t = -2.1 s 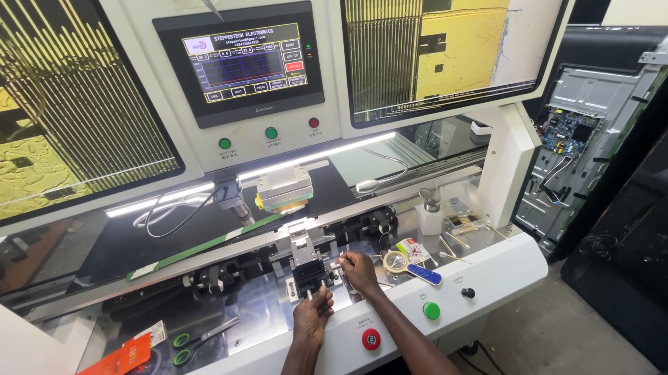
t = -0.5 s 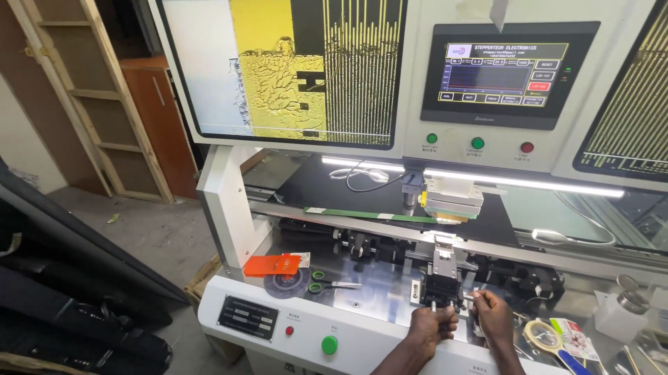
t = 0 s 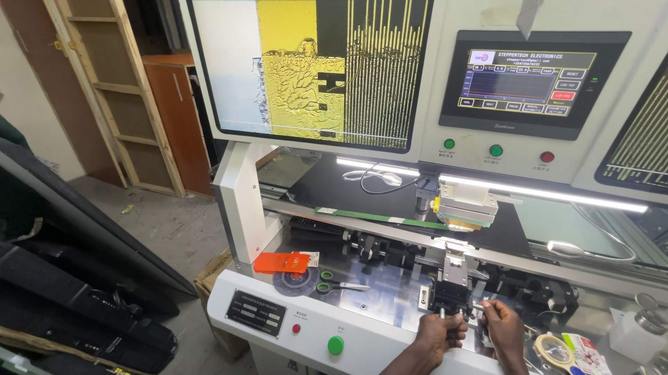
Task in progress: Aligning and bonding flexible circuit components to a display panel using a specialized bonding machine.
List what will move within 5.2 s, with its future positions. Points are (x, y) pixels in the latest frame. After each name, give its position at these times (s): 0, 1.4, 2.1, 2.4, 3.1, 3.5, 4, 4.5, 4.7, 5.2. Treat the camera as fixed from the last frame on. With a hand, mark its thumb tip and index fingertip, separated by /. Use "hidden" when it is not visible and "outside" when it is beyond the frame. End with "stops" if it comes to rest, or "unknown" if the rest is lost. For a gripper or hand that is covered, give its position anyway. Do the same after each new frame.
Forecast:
right hand: (486, 302)/(476, 307) (485, 301)/(476, 310) (485, 297)/(482, 324) (485, 297)/(483, 323) (485, 297)/(481, 321) (484, 297)/(481, 321) (484, 297)/(482, 321) (483, 298)/(479, 317) (483, 300)/(476, 311) (483, 297)/(481, 321)

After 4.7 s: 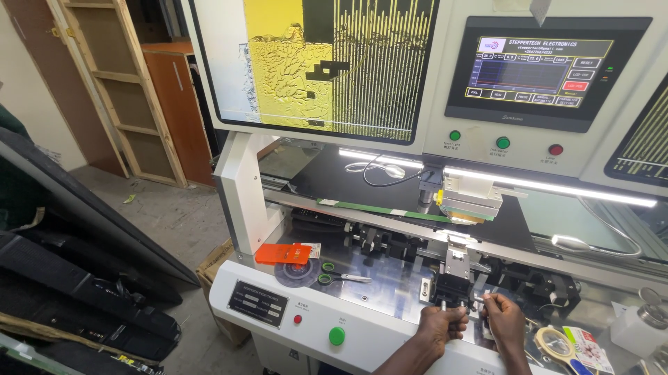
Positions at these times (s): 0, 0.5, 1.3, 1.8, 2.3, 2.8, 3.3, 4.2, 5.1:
right hand: (486, 294)/(479, 304) (486, 290)/(484, 315) (485, 295)/(478, 297) (485, 294)/(480, 296) (486, 298)/(480, 297) (485, 298)/(480, 297) (488, 298)/(483, 295) (495, 294)/(493, 302) (495, 293)/(494, 302)

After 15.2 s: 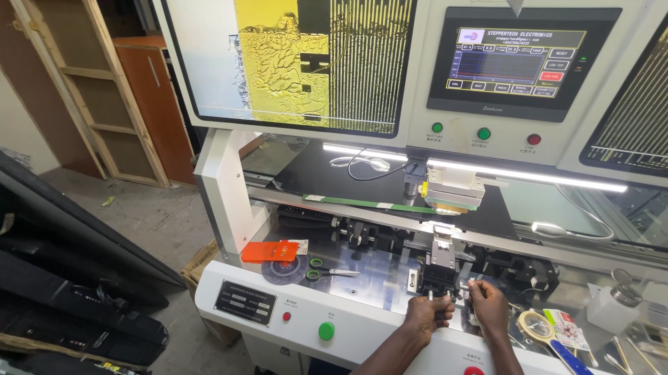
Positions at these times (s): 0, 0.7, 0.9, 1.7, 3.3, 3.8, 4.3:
right hand: (470, 281)/(465, 291) (479, 281)/(476, 291) (480, 282)/(476, 289) (473, 282)/(467, 292) (475, 282)/(470, 293) (489, 281)/(481, 279) (509, 284)/(498, 288)

